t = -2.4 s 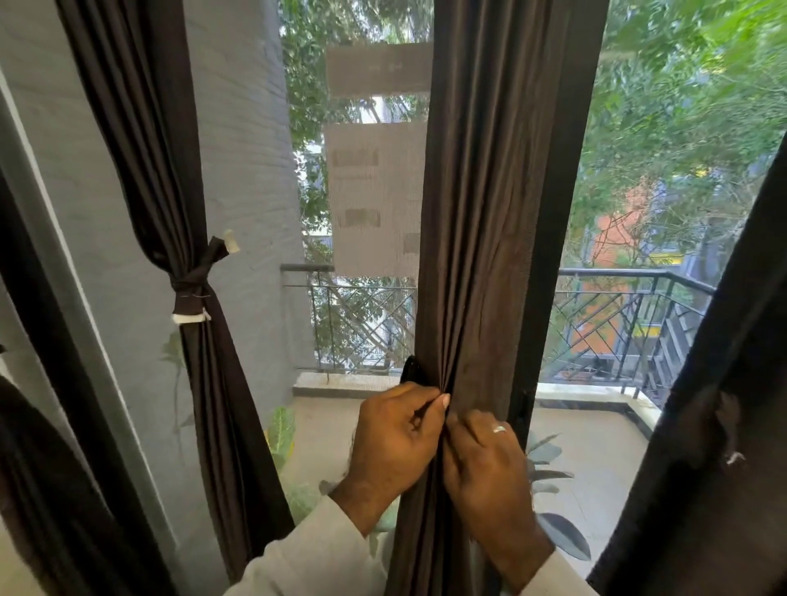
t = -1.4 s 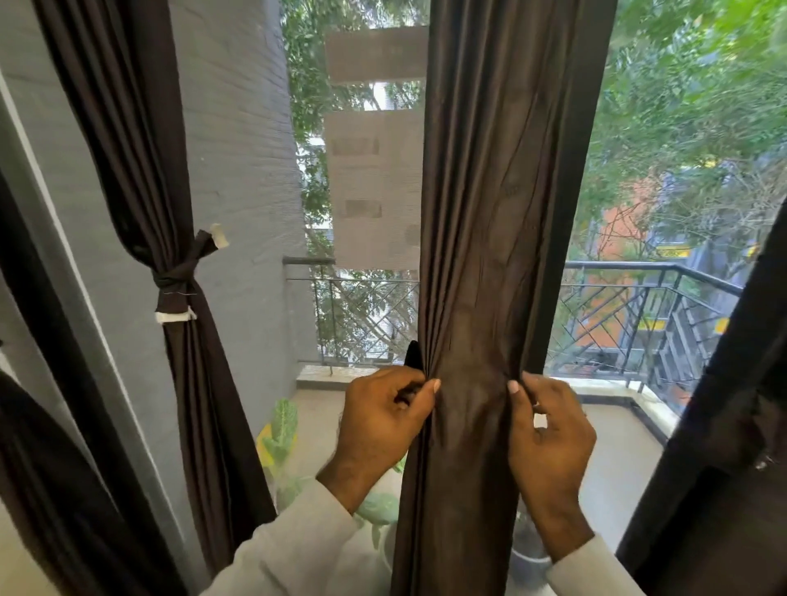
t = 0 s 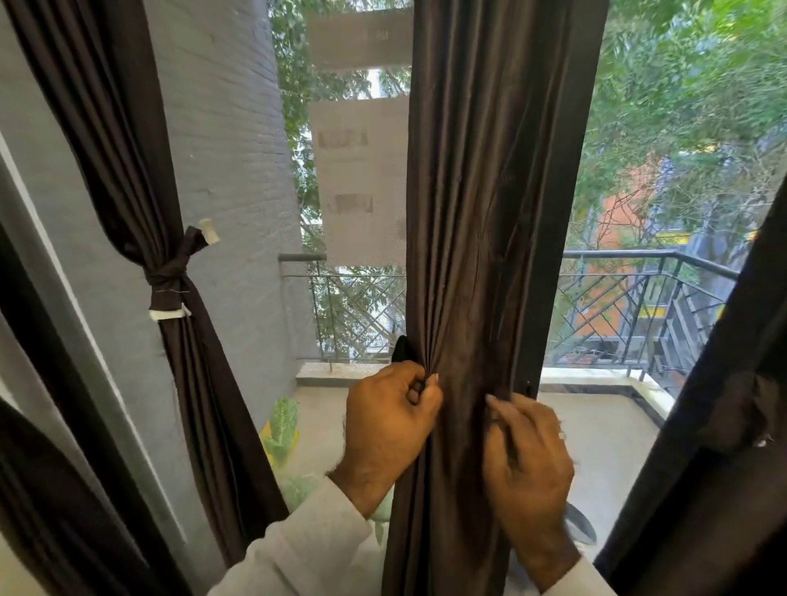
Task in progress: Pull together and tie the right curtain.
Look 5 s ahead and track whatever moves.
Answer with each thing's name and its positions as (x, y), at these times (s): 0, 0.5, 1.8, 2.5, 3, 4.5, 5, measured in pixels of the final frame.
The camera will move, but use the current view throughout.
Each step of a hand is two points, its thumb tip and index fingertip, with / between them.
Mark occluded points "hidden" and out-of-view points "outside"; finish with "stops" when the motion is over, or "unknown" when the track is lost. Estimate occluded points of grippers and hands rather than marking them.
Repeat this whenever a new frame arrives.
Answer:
dark brown curtain panel: (467, 283) (471, 289) (457, 290) (449, 283) (444, 289) (429, 285) (431, 281)
left hand: (431, 376)/(422, 392) (454, 382)/(450, 386) (452, 388)/(442, 382) (427, 369)/(410, 382) (438, 377)/(433, 384) (421, 378)/(403, 382) (413, 379)/(410, 369)
right hand: (496, 422)/(496, 400) (462, 410)/(458, 389) (453, 422)/(445, 402) (471, 381)/(474, 376) (449, 432)/(448, 395) (466, 395)/(448, 386) (470, 365)/(463, 355)

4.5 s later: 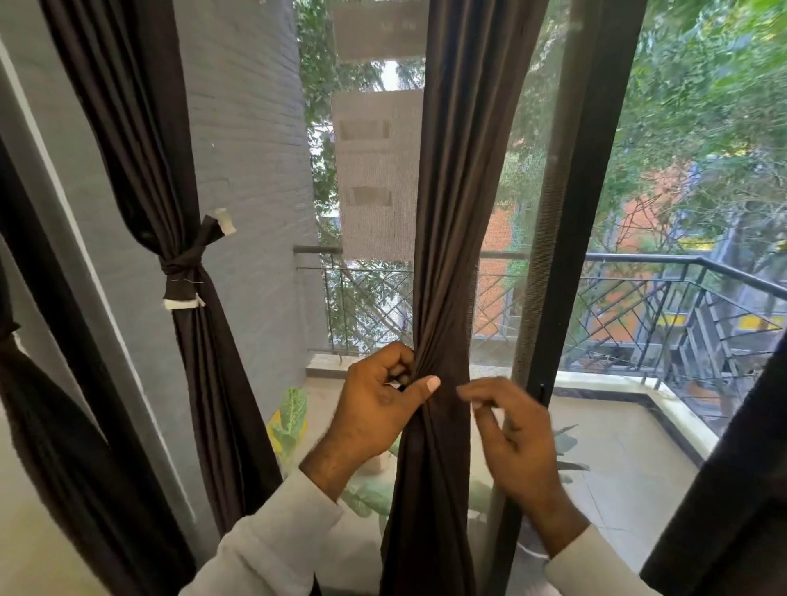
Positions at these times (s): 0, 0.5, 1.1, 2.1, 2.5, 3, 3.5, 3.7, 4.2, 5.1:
dark brown curtain panel: (446, 283) (449, 279) (454, 282) (459, 276) (478, 277) (478, 275) (491, 270) (499, 268) (496, 263) (490, 261)
brown tie-back strap with white ends: hidden hidden hidden (481, 412) (481, 426) (426, 379) (454, 406) (470, 420) (497, 437) (489, 394)
left hand: (435, 377)/(415, 380) (426, 377)/(423, 367) (444, 378)/(437, 363) (447, 382)/(420, 394) (432, 390)/(445, 379) (444, 386)/(429, 371) (436, 410)/(455, 382) (454, 410)/(463, 395) (496, 420)/(498, 414) (486, 355)/(484, 355)
right hand: (479, 396)/(462, 386) (485, 366)/(477, 355) (444, 415)/(434, 396) (468, 383)/(473, 366) (468, 394)/(461, 378) (469, 387)/(476, 377) (485, 415)/(487, 401) (487, 406)/(493, 400) (473, 434)/(478, 430) (502, 396)/(481, 377)

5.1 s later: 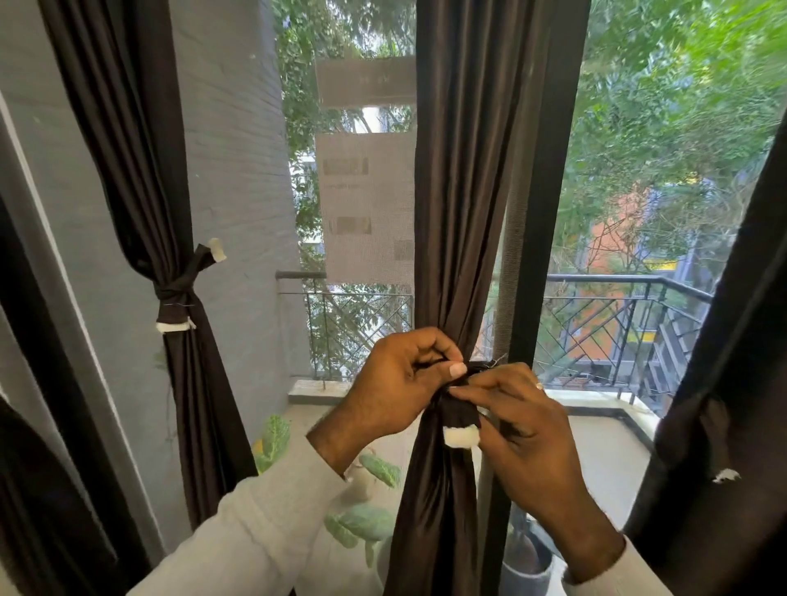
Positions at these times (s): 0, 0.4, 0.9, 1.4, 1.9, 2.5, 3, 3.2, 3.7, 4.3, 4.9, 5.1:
dark brown curtain panel: (455, 283) (467, 279) (466, 284) (471, 284) (466, 284) (446, 292) (434, 284) (440, 275) outside stops
dark brown curtain panel: (732, 406) (732, 406) (732, 406) (732, 406) (732, 406) (732, 406) (732, 406) (732, 406) (732, 406) (732, 406) outside outside
brown tie-back strap with white ends: (460, 399) (457, 387) (461, 384) (472, 389) (477, 384) (451, 392) (426, 390) (428, 371) hidden hidden hidden hidden
left hand: (457, 365)/(456, 366) (453, 375)/(461, 367) (451, 391)/(462, 344) (458, 403)/(465, 379) (468, 403)/(457, 394) (440, 417)/(436, 415) (417, 418)/(409, 415) (418, 404)/(411, 389) (518, 353)/(498, 350) (777, 46)/(736, 59) outside outside
right hand: (471, 402)/(452, 384) (471, 377)/(475, 369) (466, 379)/(463, 371) (485, 376)/(493, 354) (488, 370)/(495, 353) (476, 358)/(483, 335) (463, 349)/(472, 330) (464, 345)/(470, 333) (584, 324)/(594, 318) outside outside outside

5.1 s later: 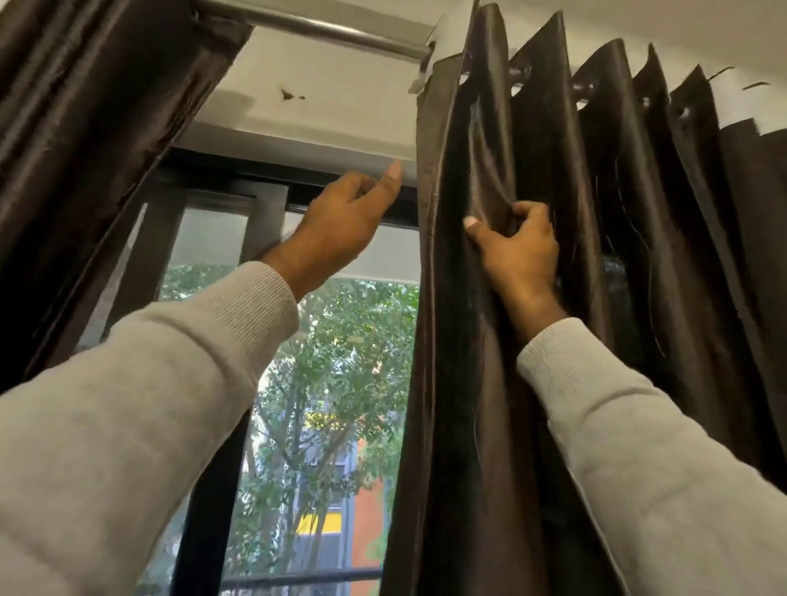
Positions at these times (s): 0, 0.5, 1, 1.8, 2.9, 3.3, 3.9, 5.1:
dark brown curtain panel: (541, 320) (620, 289) (598, 267) (552, 268) (490, 233) (480, 240) (464, 286) (472, 582)
left hand: (400, 162)/(391, 191) (454, 79)/(462, 139) (433, 75)/(472, 140) (440, 63)/(453, 116) (431, 3)/(444, 85) (396, 50)/(419, 93) (376, 186)/(413, 205) outside
right hand: (476, 216)/(515, 204) (571, 158)/(604, 155) (600, 76)/(514, 129) (598, 83)/(513, 133) (560, 57)/(504, 73) (534, 78)/(500, 92) (522, 239)/(477, 249) outside

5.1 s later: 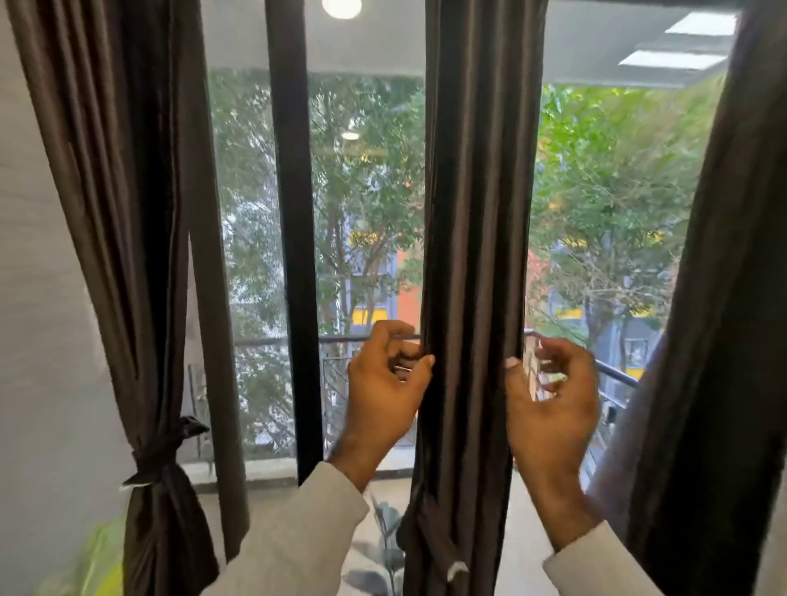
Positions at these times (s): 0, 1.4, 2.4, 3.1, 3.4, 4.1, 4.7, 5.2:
dark brown curtain panel: (476, 295) (461, 323) (455, 329) (480, 340) (476, 344) (489, 339) (466, 336) (458, 346)
left hand: (429, 359)/(415, 337) (412, 441)/(415, 425) (408, 453)/(417, 439) (452, 467)/(446, 455) (429, 465)/(435, 467) (419, 445)/(411, 448) (435, 449)/(443, 439) (458, 451)/(450, 447)
right hand: (514, 361)/(537, 346) (439, 487)/(434, 476) (494, 450)/(496, 441) (453, 522)/(442, 514) (488, 474)/(530, 446) (481, 420)/(523, 390) (497, 473)/(495, 462) (459, 502)/(444, 482)

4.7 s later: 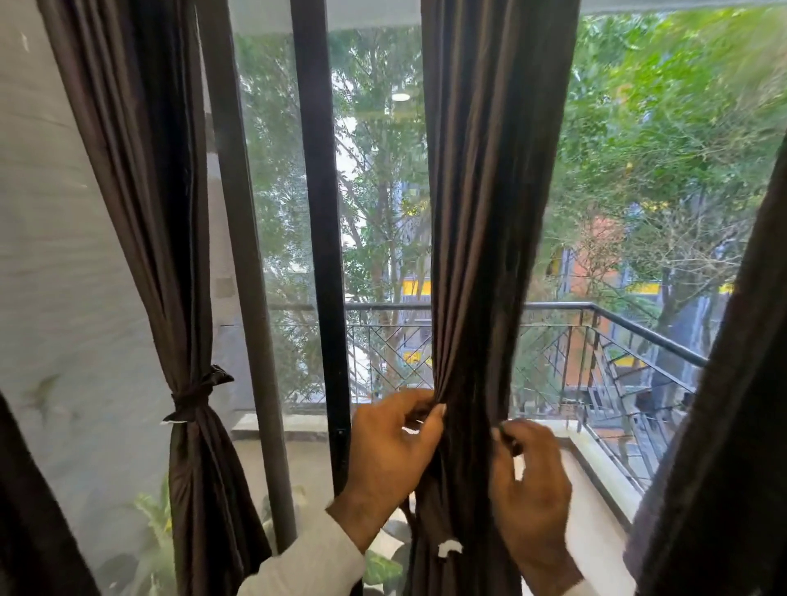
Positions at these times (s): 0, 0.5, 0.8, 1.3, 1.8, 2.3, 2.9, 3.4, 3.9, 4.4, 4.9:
dark brown curtain panel: (480, 295) (471, 306) (471, 301) (462, 312) (458, 321) (453, 318) (465, 323) (467, 319) (468, 321) (453, 320) (446, 325)
left hand: (440, 407)/(446, 396) (461, 409)/(454, 406) (444, 416)/(444, 423) (419, 415)/(419, 417) (446, 421)/(435, 414) (406, 407)/(410, 404) (440, 425)/(447, 413) (450, 429)/(450, 423) (449, 427)/(451, 428) (438, 431)/(432, 423) (432, 415)/(421, 428)
right hand: (504, 435)/(503, 425) (463, 460)/(450, 440) (500, 405)/(509, 385) (488, 434)/(491, 436) (448, 474)/(431, 455) (487, 423)/(488, 426) (467, 456)/(461, 440) (468, 454)/(462, 437) (468, 463)/(462, 444) (476, 429)/(493, 402) (458, 465)/(454, 451)

